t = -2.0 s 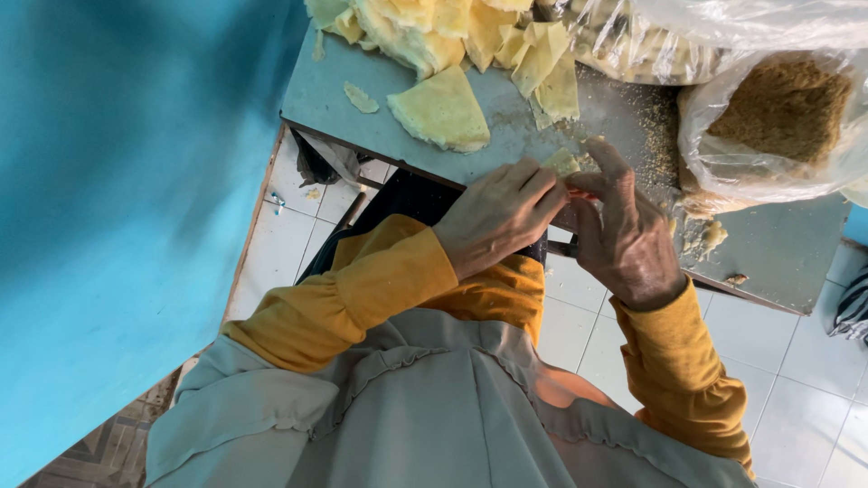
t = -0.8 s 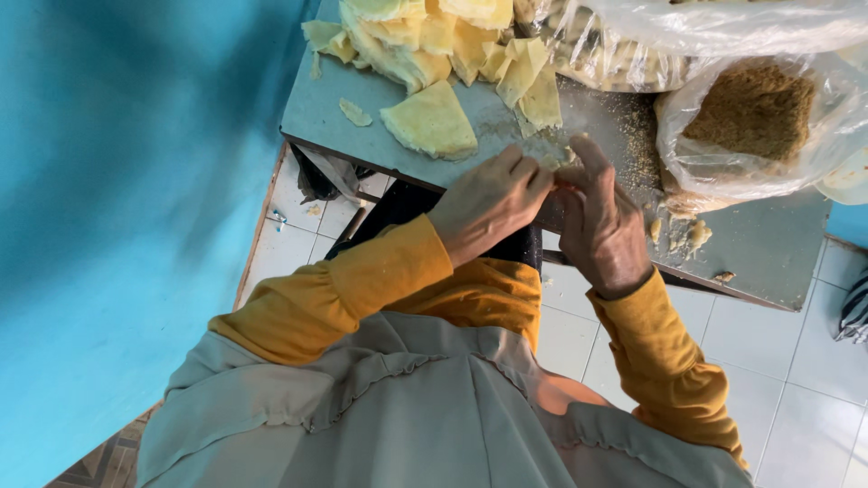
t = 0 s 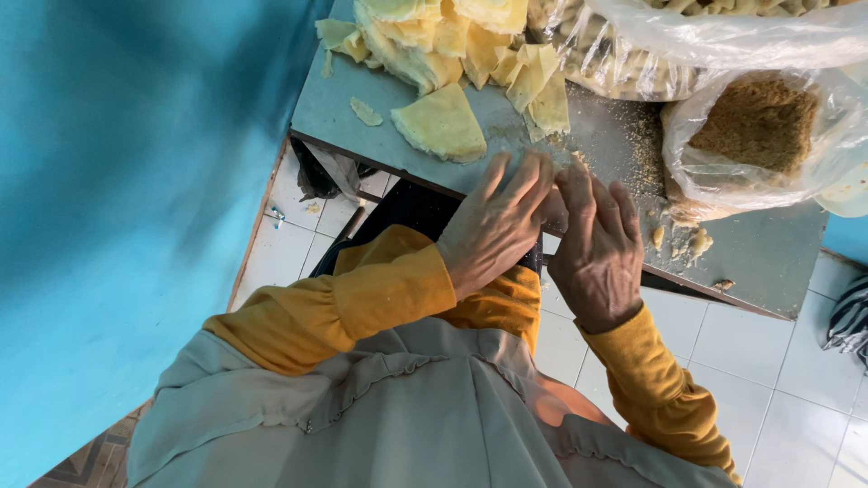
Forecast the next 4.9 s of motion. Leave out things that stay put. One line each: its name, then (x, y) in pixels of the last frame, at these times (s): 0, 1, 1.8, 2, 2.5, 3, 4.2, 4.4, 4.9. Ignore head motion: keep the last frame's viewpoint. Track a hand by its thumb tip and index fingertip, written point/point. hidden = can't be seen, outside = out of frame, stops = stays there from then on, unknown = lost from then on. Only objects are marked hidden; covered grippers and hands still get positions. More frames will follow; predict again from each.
left hand: (523, 217)/(517, 184) (413, 93)/(431, 71) (462, 128)/(460, 108) (501, 234)/(521, 197) (508, 223)/(512, 204) (514, 222)/(518, 203) (515, 208)/(517, 193) stops
right hand: (558, 212)/(568, 175) (481, 137)/(494, 72) (595, 157)/(614, 130) (563, 213)/(567, 184) (547, 225)/(545, 167) (614, 214)/(589, 169) (547, 200)/(547, 156) (583, 177)/(565, 150) (561, 191)/(559, 144)

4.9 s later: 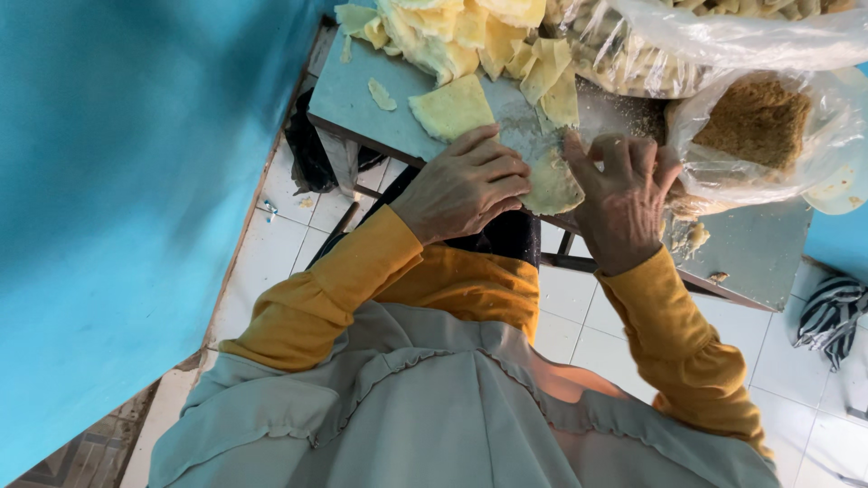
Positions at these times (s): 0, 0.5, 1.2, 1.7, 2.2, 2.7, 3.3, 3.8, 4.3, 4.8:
thin yellow pastry wrapper: (551, 186) (551, 188) (550, 191) (552, 189) (552, 187) (544, 180) (551, 182) (549, 177) (551, 169) (552, 161)
left hand: (520, 208)/(523, 189) (514, 209)/(519, 193) (516, 212)/(517, 194) (522, 211)/(519, 192) (525, 210)/(517, 192) (519, 200)/(515, 188) (526, 213)/(537, 188) (529, 208)/(539, 197) (534, 208)/(536, 189) (538, 180)/(540, 162)
right hand: (561, 187)/(561, 141) (607, 228)/(565, 210) (697, 153)/(714, 120) (705, 163)/(727, 133) (744, 114)/(766, 94) (555, 211)/(553, 195) (584, 197)/(595, 157) (555, 213)/(565, 179) (561, 191)/(570, 151) (564, 170)/(570, 134)

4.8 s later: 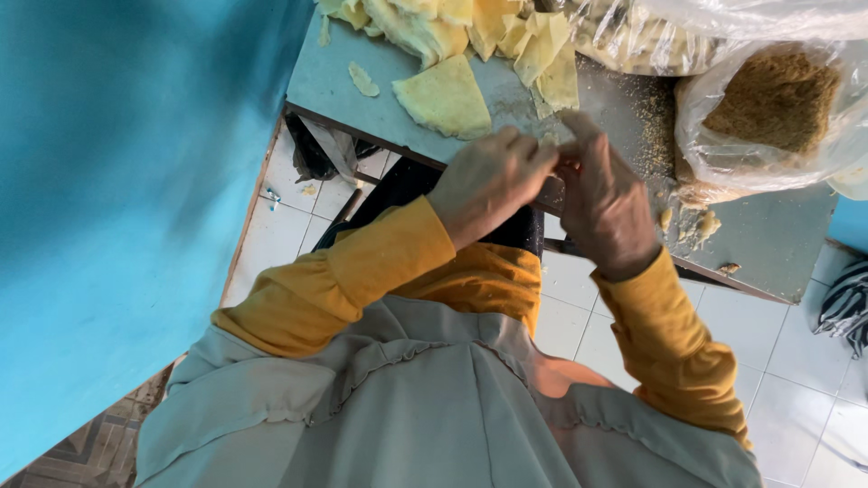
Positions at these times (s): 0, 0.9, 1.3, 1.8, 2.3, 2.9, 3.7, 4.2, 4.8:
thin yellow pastry wrapper: (553, 145) (557, 138) (544, 124) hidden hidden hidden hidden hidden hidden
thin yellow pastry wrapper: hidden hidden hidden hidden (463, 107) (547, 113) (559, 162) (546, 178) (557, 182)
left hand: (539, 165)/(541, 146) (531, 188)/(520, 150) (498, 112)/(500, 49) (414, 64)/(434, 40) (398, 84)/(414, 59) (528, 123)/(526, 99) (563, 184)/(549, 168) (548, 178)/(543, 161) (538, 173)/(536, 165)
right hand: (567, 155)/(572, 116) (550, 163)/(570, 128) (554, 133)/(570, 80) (564, 59)/(540, 42) (485, 93)/(491, 37) (574, 124)/(597, 106) (569, 181)/(607, 155) (560, 185)/(607, 152) (584, 181)/(630, 156)

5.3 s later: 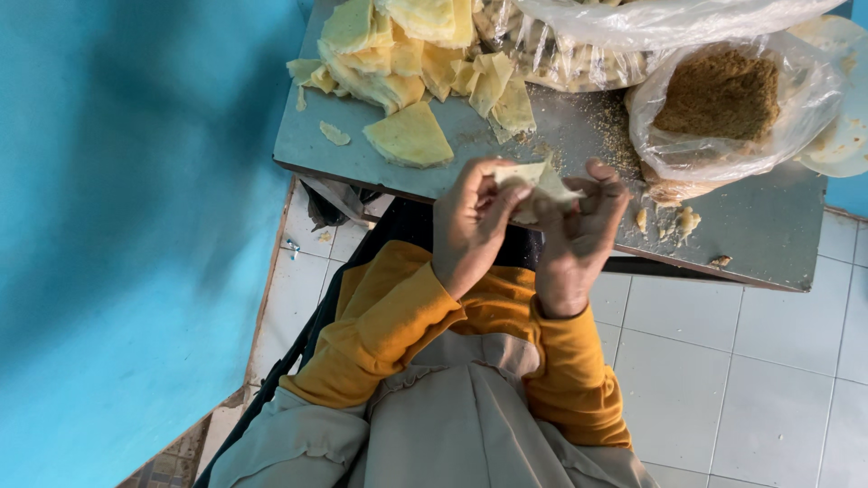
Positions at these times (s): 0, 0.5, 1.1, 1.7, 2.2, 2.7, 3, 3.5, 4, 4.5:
thin yellow pastry wrapper: (551, 187) (632, 164) (521, 195) (517, 195) (525, 194) (522, 190) stops
thin yellow pastry wrapper with ragged edge: (514, 178) (451, 128) (442, 119) stops
left hand: (524, 185)/(514, 165) (450, 114)/(448, 119) (494, 231)/(496, 212) (487, 227)/(493, 211) (497, 224)/(501, 208) (497, 222)/(495, 207) (495, 219)/(490, 206) (477, 189)/(477, 183) (491, 198)/(481, 190) (492, 192)/(481, 188)
right hand: (549, 198)/(595, 164) (606, 166)/(672, 121) (716, 272)/(694, 239) (696, 279)/(661, 259) (548, 213)/(524, 162) (562, 222)/(524, 202) (717, 119)/(704, 112) (695, 116)/(728, 73) (539, 186)/(549, 157) (559, 198)/(565, 182)

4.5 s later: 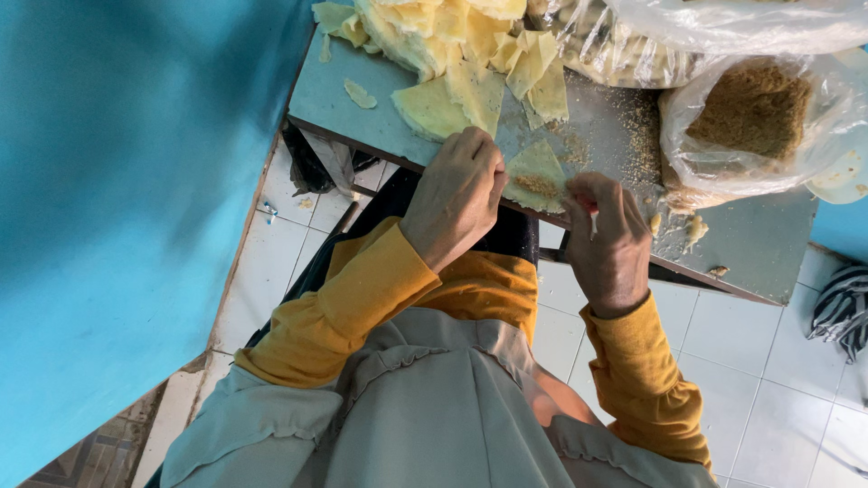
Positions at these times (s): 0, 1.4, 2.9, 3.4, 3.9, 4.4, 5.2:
thin yellow pastry wrapper: (536, 179) (539, 150) (547, 138) (547, 158) (570, 138) hidden hidden
thin yellow pastry wrapper with ragged edge: (477, 98) (477, 98) (477, 98) (477, 98) (477, 98) (473, 87) (536, 170)
left hand: (504, 178)/(494, 172) (517, 181)/(529, 165) (517, 170)/(522, 151) (512, 199)/(503, 174) (430, 102)/(445, 48) (434, 121)/(449, 58) (495, 210)/(505, 188)
right hand: (569, 192)/(580, 177) (540, 181)/(541, 130) (547, 166)/(557, 121) (539, 194)/(564, 151) (565, 126)/(573, 83) (496, 124)/(502, 69) (691, 268)/(661, 229)

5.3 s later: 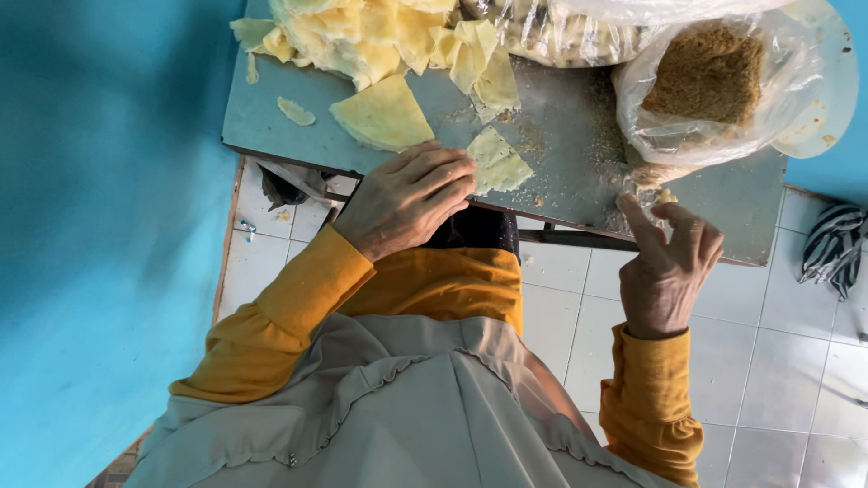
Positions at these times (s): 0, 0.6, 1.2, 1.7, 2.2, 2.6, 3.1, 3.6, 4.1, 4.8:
small strip of pastry wrapper: hidden hidden (503, 75) (496, 71) (525, 85) (519, 129) (500, 162) (499, 167) stops
left hand: (463, 206)/(470, 184) (471, 197)/(477, 181) (470, 202)/(484, 184) (478, 199)/(488, 178) (478, 141)/(470, 105) (509, 145)/(495, 128) (473, 146)/(478, 124) (475, 194)/(470, 182) (469, 174)/(458, 164) (487, 174)/(465, 157)
right hand: (661, 235)/(626, 206) (633, 204)/(594, 185) (536, 154)/(514, 122) (538, 53)/(498, 51) (552, 78)/outside (528, 138)/(556, 49) (527, 155)/(561, 81) (642, 125)/(672, 88) (661, 99)/(706, 33) (681, 115)/(708, 50)

